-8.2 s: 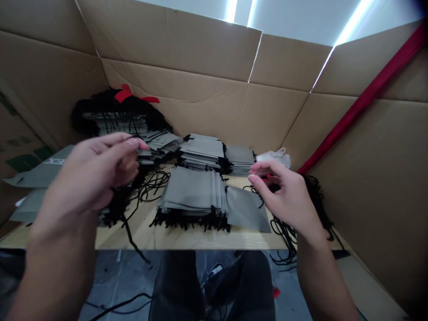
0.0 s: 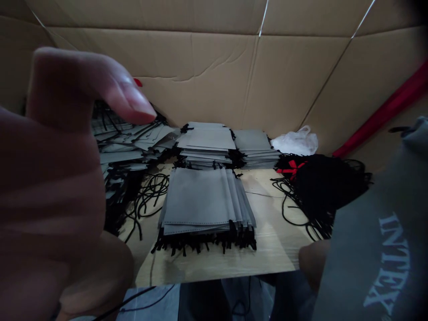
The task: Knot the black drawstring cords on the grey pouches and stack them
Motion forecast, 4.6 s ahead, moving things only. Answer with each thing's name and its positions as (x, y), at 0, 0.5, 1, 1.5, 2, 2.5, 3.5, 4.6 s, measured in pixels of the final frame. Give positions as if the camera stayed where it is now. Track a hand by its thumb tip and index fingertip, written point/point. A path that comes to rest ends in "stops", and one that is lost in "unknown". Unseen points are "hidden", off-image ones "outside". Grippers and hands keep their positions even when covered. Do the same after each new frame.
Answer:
grey drawstring pouch: hidden (311, 179) (275, 177) (264, 182) (306, 189) (331, 230) (291, 217) (279, 221)
grey drawstring pouch: (253, 140) (253, 140) (253, 140) (254, 138) (289, 123) hidden hidden hidden

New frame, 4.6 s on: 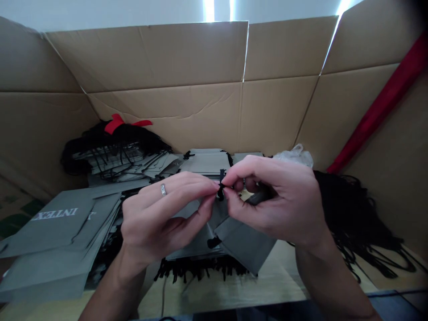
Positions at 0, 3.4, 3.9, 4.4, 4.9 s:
grey drawstring pouch: (247, 243) hidden (276, 260) (241, 244) (243, 243)
grey drawstring pouch: (221, 212) (220, 227) (218, 228) (209, 227) (216, 227)
left hand: (210, 193)/(220, 192) (203, 192)/(211, 190) (210, 195)/(211, 191) (207, 193)/(221, 194) (214, 202)/(222, 202)

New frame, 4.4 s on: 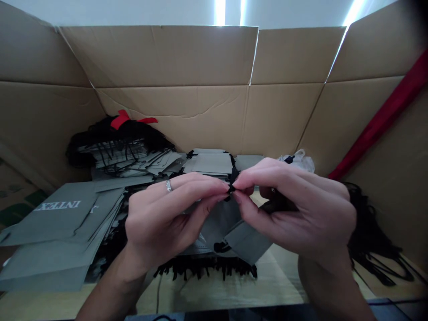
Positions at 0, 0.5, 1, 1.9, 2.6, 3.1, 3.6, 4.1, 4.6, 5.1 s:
grey drawstring pouch: (251, 240) (252, 240) (258, 263) (261, 282) (259, 273) (271, 276) (271, 275) (282, 277) (284, 282) (290, 295)
grey drawstring pouch: (219, 223) (225, 223) (226, 230) (237, 252) (222, 243) (226, 235) (227, 240) (231, 246) (226, 275) (198, 291)
left hand: (217, 191)/(232, 191) (223, 199)/(232, 200) (219, 199)/(226, 203) (224, 249)/(257, 233) (230, 205)/(230, 204) (232, 197)/(232, 181) (234, 198)/(237, 191) (235, 204)/(217, 187) (242, 213)/(240, 220) (237, 236)/(234, 232)
right hand: (243, 191)/(241, 194) (243, 194)/(240, 196) (236, 200)/(238, 197) (252, 215)/(257, 216) (241, 199)/(244, 197) (237, 192)/(245, 185) (239, 187)/(246, 191) (238, 205)/(238, 181) (239, 218)/(241, 206) (238, 235)/(236, 228)

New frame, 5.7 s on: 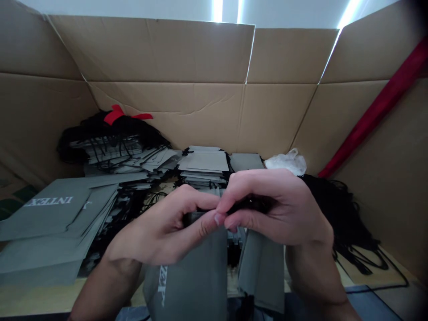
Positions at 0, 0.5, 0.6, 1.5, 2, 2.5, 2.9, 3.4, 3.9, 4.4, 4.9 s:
grey drawstring pouch: (263, 269) (285, 279) (284, 275) (268, 246) (250, 245) (257, 263) (256, 264) (254, 256) (253, 229) (251, 230) (217, 181)
grey drawstring pouch: (189, 275) (186, 292) (187, 288) (195, 266) (190, 262) (189, 263) (191, 263) (192, 265) (197, 268) (196, 256) (179, 222)
left hand: (224, 219)/(228, 227) (232, 240)/(188, 262) (228, 228)/(191, 255) (222, 188)/(222, 211) (211, 177)/(223, 209) (216, 181)/(219, 207) (226, 195)/(219, 180) (223, 185)/(216, 197) (211, 172)/(213, 189) (233, 198)/(229, 181) (173, 150)/(170, 151)
right hand: (221, 228)/(223, 220) (221, 239)/(224, 223) (223, 242)/(226, 219) (257, 193)/(253, 186) (246, 186)/(240, 181) (235, 190)/(229, 189) (234, 194)/(235, 200) (231, 205)/(229, 192) (232, 194)/(227, 182) (230, 197)/(224, 184) (250, 177)/(249, 159)

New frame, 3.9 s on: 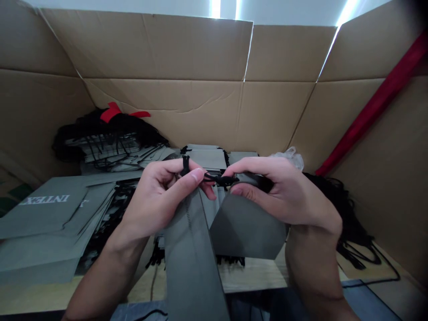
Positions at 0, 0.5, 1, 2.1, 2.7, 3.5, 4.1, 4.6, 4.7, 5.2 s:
grey drawstring pouch: (249, 225) (247, 226) (214, 178) (224, 180) (231, 203) (252, 227) (242, 238) (244, 232) (246, 224) (251, 241)
grey drawstring pouch: (192, 263) (192, 252) (176, 219) (175, 220) (198, 253) (201, 238) (190, 262) (176, 266) (181, 263) (184, 269)
left hand: (207, 170)/(210, 186) (229, 194)/(225, 179) (169, 147)/(166, 148) (172, 148)/(167, 155) (206, 163)/(205, 170) (213, 174)/(213, 176) (214, 179)/(213, 185) (210, 197)/(210, 183) (215, 197)/(214, 181) (225, 210)/(216, 179)
right hand: (228, 191)/(223, 179) (226, 194)/(220, 181) (246, 175)/(246, 157) (282, 148)/(286, 149) (251, 163)/(249, 144) (226, 177)/(226, 177) (220, 181)/(219, 179) (229, 171)/(228, 171) (227, 177)/(227, 176) (213, 202)/(210, 194)

